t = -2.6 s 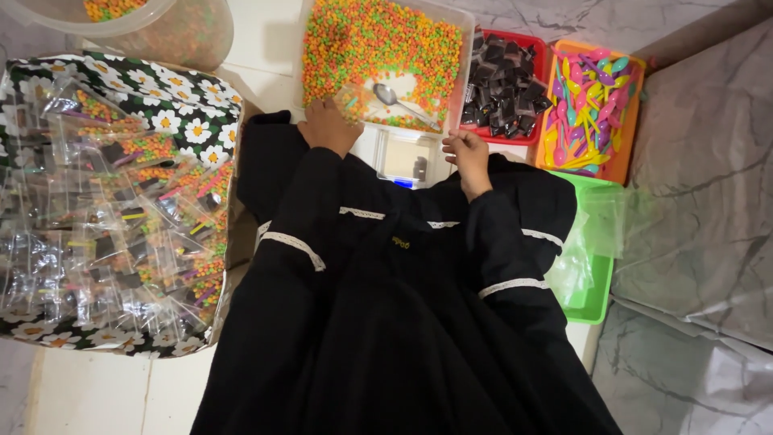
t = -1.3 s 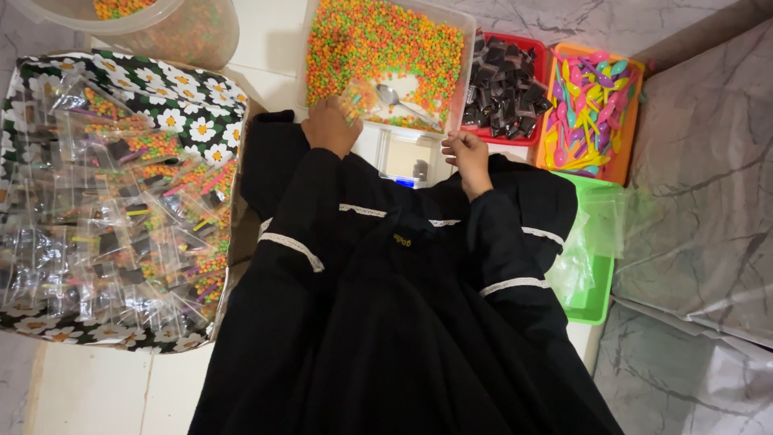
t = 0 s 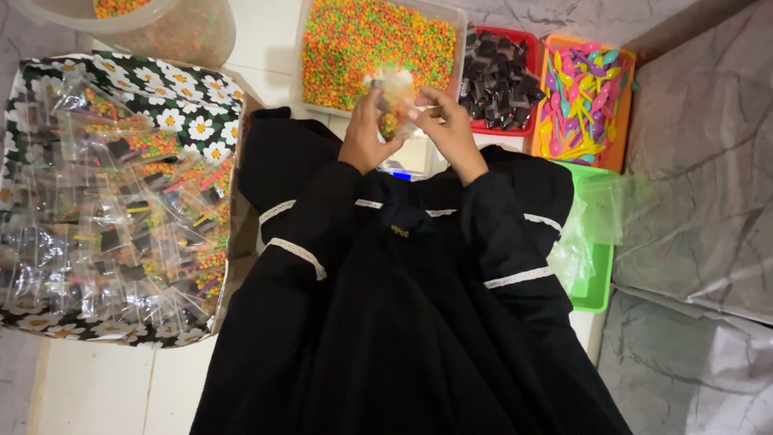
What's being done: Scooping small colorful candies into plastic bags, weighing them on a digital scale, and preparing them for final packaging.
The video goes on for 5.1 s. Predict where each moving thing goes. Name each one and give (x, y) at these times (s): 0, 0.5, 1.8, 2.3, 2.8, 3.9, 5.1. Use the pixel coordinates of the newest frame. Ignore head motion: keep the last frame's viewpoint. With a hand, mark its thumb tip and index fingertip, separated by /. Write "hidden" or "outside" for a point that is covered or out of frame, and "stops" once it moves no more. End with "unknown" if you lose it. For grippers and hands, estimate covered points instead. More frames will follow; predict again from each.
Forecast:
clear plastic bag of colorful candies: (394, 103) (420, 146) (403, 146) (403, 146) (404, 144) (450, 119) (412, 103)
left hand: (408, 139)/(381, 89) (380, 121)/(358, 84) (310, 124)/(285, 119) (311, 127)/(284, 120) (311, 123)/(286, 116) (459, 145)/(449, 84) (428, 111)/(409, 69)
right hand: (413, 116)/(425, 91) (451, 138)/(446, 140) (392, 203)/(391, 193) (407, 185)/(415, 170) (433, 154)/(447, 147) (473, 132)/(474, 121) (481, 128)/(489, 116)

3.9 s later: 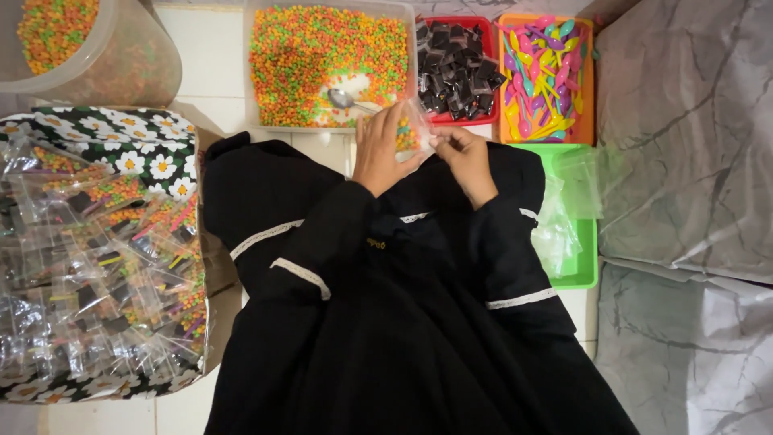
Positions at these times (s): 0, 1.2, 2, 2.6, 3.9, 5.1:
clear plastic bag of colorful candies: (411, 130) (371, 120) (387, 121) (368, 119) (376, 143) (374, 158)
small dark sachet: hidden (463, 118) (443, 89) (395, 112) (367, 145) hidden
left hand: (423, 156)/(401, 99) (386, 127)/(359, 88) (413, 140)/(386, 85) (396, 147)/(369, 90) (393, 167)/(373, 109) (378, 138)/(376, 134)
right hand: (434, 141)/(434, 130) (449, 129)/(456, 115) (450, 93)/(449, 80) (394, 113)/(402, 91) (388, 139)/(369, 133) (387, 141)/(395, 116)

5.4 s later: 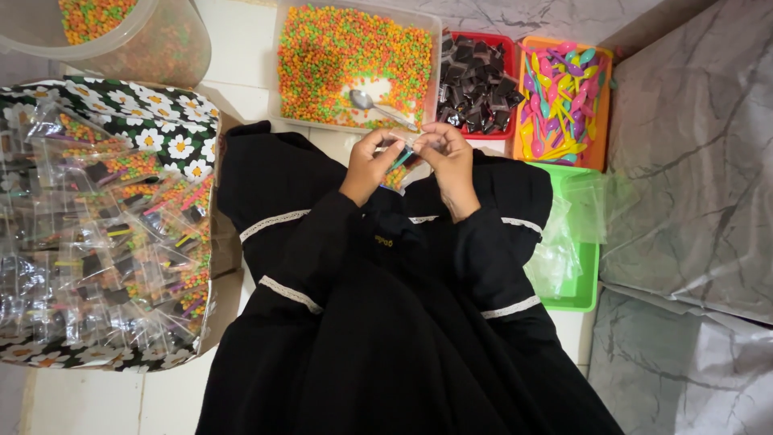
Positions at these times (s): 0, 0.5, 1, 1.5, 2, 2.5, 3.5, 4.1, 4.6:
clear plastic bag of colorful candies: (396, 163) (393, 161) (391, 160) (350, 149) (188, 161) (133, 202) (125, 200) hidden hidden
left hand: (404, 145)/(403, 140) (403, 146)/(399, 142) (402, 146)/(399, 140) (349, 127)/(346, 122) (154, 156)/(150, 156) (115, 206)/(114, 212) (196, 196)/(163, 182) (225, 161)/(213, 150) (272, 161)/(257, 161)
right hand: (412, 149)/(422, 128) (411, 152)/(419, 128) (409, 153)/(423, 118) (446, 152)/(443, 150) (442, 181)/(442, 178) (441, 181)/(439, 176) (435, 181)/(441, 186) (436, 184)/(441, 181) (561, 201)/(559, 200)

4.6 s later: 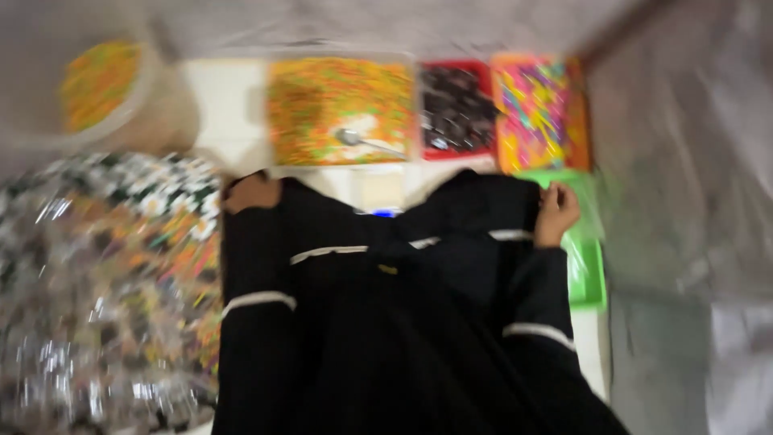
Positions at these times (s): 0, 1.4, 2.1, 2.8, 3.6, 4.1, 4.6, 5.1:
empty clear plastic bag: hidden (561, 244) (491, 187) (453, 176) (459, 180) (449, 165) (444, 149) (447, 145)
left hand: (272, 182)/(259, 184) (271, 189)/(255, 197) (416, 216)/(405, 175) (459, 210)/(458, 146) (462, 207)/(464, 150) (452, 188)/(449, 140) (453, 174)/(443, 125) (457, 175)/(443, 123)
right hand: (553, 187)/(550, 187) (574, 251)/(578, 249) (516, 182)/(530, 169) (465, 185)/(473, 177) (476, 187)/(473, 191) (522, 173)/(520, 173) (522, 173)/(520, 172) (492, 182)/(494, 182)

